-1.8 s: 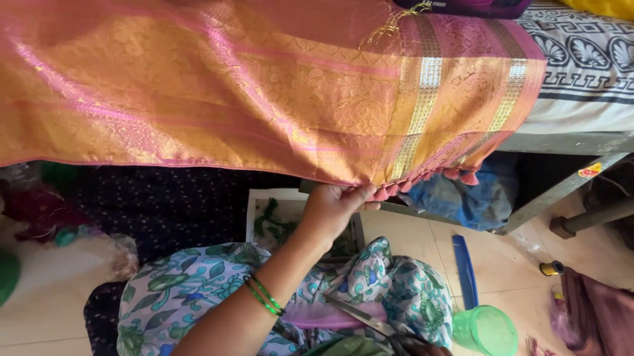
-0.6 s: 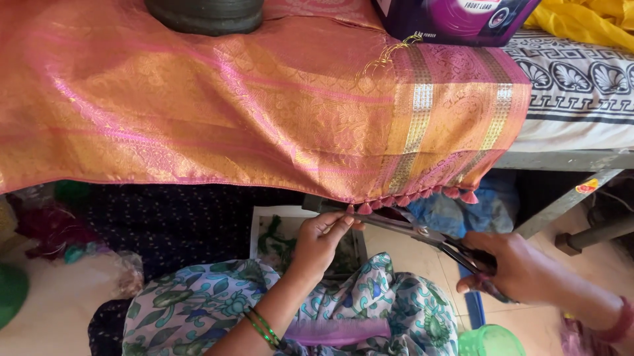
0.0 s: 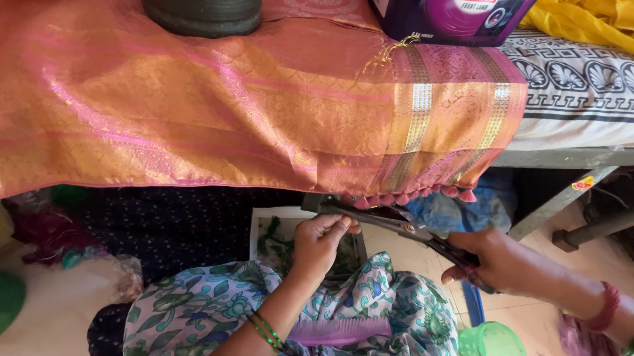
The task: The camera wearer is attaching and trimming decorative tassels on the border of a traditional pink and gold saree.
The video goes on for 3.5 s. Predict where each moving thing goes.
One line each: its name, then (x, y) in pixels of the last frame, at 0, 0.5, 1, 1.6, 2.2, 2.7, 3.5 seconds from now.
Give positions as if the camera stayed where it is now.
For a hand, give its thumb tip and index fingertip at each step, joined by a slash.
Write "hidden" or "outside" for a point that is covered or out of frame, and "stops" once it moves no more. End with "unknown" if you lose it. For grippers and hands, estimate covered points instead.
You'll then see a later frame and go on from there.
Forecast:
large metal scissors with black handles: (411, 230) (417, 308) hidden hidden hidden hidden hidden
pink and gold saree: (267, 114) (273, 103) (308, 86) (308, 86) (308, 86) (324, 102) (307, 145)
purple Surf Excel detergent box: (448, 20) (448, 20) (448, 20) outside outside outside (441, 33)
black stone mortar: (203, 17) (203, 17) (203, 17) (203, 17) (203, 17) (203, 17) outside
left hand: (347, 221)/(354, 223) (351, 198)/(349, 184) (374, 236)/(368, 241) outside outside outside outside
right hand: (441, 278)/(462, 256) (445, 340)/(450, 324) (475, 269)/(473, 254) outside outside outside (546, 30)/(549, 32)

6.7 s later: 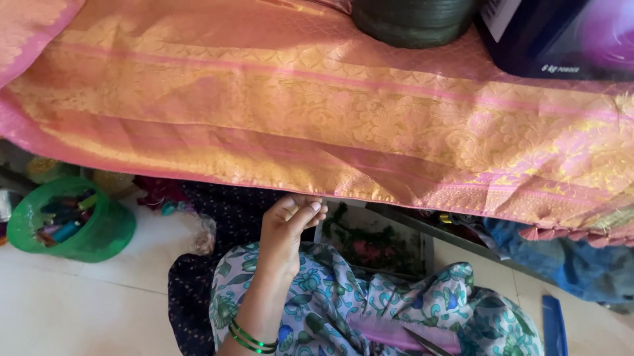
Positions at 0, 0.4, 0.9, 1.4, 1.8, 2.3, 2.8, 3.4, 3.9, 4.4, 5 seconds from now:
large metal scissors with black handles: (430, 344) (429, 329) (429, 314) (428, 303) (392, 291) (387, 287) (386, 285) (402, 272) (401, 252) (397, 250) (344, 237)
pink and gold saree: (317, 119) (319, 123) (297, 113) (304, 118) (292, 114) (290, 116) (290, 117) (292, 117) (291, 113) (285, 113) (298, 109)
left hand: (313, 205)/(316, 202) (305, 192)/(309, 195) (313, 207)/(288, 193) (315, 203)/(312, 194) (310, 213)/(305, 206) (314, 219)/(311, 211) (313, 220)/(311, 216) (314, 203)/(316, 203) (312, 206)/(314, 205) (247, 179)/(263, 190) (266, 226)/(250, 201)

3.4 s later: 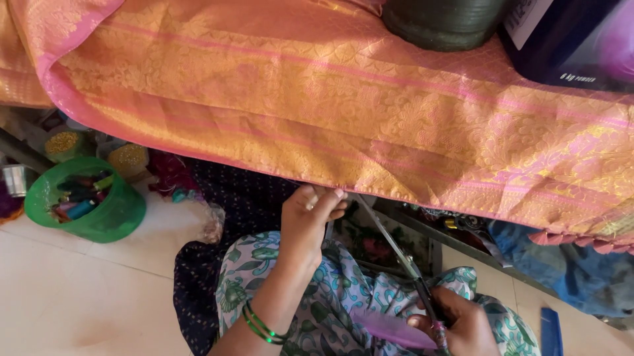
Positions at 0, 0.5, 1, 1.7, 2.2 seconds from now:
large metal scissors with black handles: (411, 269) (412, 249) (409, 246) (360, 227) (408, 262)
left hand: (336, 191)/(338, 191) (334, 195)/(335, 194) (278, 161)/(290, 174) (288, 210)/(275, 184) (243, 166)/(252, 168)
right hand: (412, 322)/(423, 306) (421, 306)/(437, 283) (419, 299)/(435, 272) (377, 279)/(386, 251) (425, 310)/(434, 284)

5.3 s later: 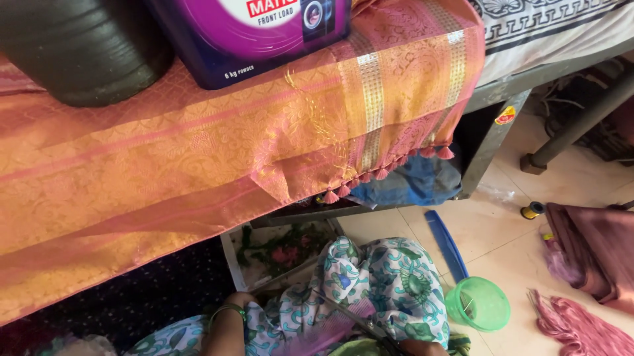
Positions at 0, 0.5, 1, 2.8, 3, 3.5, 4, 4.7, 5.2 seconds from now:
large metal scissors with black handles: (367, 324) hidden hidden (467, 318) (487, 268) (464, 235) (460, 236) (362, 339) (358, 321)
pink and gold saree: (238, 158) (238, 158) (238, 158) (238, 162) (240, 153) (229, 156) (227, 157) (233, 155) (269, 150)
small green plastic cup: (477, 304) (477, 304) (477, 304) (477, 304) (477, 304) (477, 304) (477, 304) (477, 304) (473, 278)
left hand: (223, 305)/(220, 310) (264, 285)/(261, 290) (269, 288)/(268, 281) (327, 191)/(350, 197) (348, 201)/(359, 197) (348, 212)/(359, 207) (348, 213)/(360, 215) (344, 199)/(349, 197) (306, 280)/(312, 277)

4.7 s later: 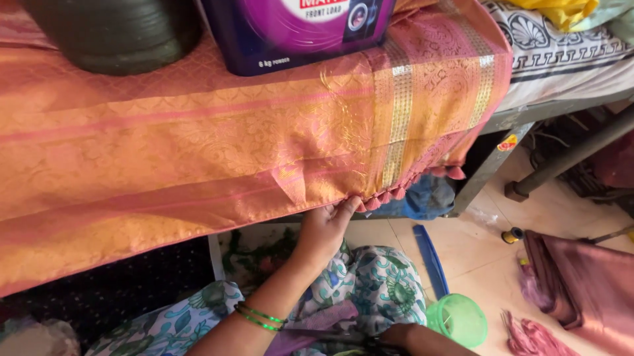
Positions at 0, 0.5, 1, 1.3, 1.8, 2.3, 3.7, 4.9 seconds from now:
large metal scissors with black handles: (352, 338) (342, 329) stops
pink and gold saree: (248, 143) (300, 136) stops
small green plastic cup: (457, 320) (457, 295) (471, 284) (479, 247) (469, 231) stops
pink thread bundle with needle: hidden hidden hidden hidden hidden (506, 337) (520, 350) (293, 260)
left hand: (356, 198)/(360, 198) (301, 276)/(306, 275) (298, 293)/(302, 291) (300, 297)/(303, 293) (296, 291)/(299, 287) (300, 293)/(303, 289) (289, 297)/(289, 291) (255, 262)/(260, 249)
right hand: (392, 348)/(378, 344) (489, 292)/(484, 283) (484, 304)/(480, 296) (498, 263)/(490, 264) (496, 301)/(497, 304) (464, 327)/(466, 316) (474, 304)/(469, 294) (334, 294)/(324, 289)

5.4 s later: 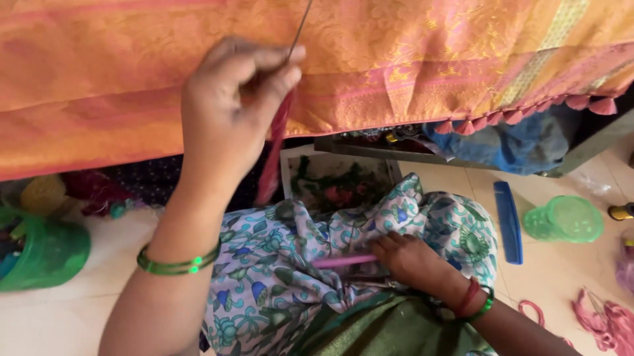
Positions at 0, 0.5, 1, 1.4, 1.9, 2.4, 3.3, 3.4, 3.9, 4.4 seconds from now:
pink plastic comb: (352, 260) (563, 215) (542, 259) (492, 207) (504, 215) (463, 219) (453, 265) (396, 273) (517, 230) (464, 226)
pink thread bundle with needle: (278, 133) (355, 164) (471, 200) (434, 221) (439, 220) (429, 220) (451, 210) (458, 209) (463, 221) (455, 220)
left hand: (294, 68)/(293, 54) (383, 92)/(387, 89) (432, 167)/(436, 158) (383, 219)/(387, 221) (387, 218)/(388, 224) (372, 217)/(373, 223) (404, 225)/(407, 225) (418, 233)/(419, 232) (410, 211)/(411, 196) (412, 215)/(413, 221)
right hand: (386, 261)/(372, 245) (482, 228)/(471, 221) (524, 233)/(509, 236) (515, 216)/(508, 228) (504, 237)/(511, 223) (492, 247)/(494, 235) (469, 253)/(460, 247) (429, 246)/(426, 217) (534, 231)/(524, 230) (499, 252)/(499, 240)

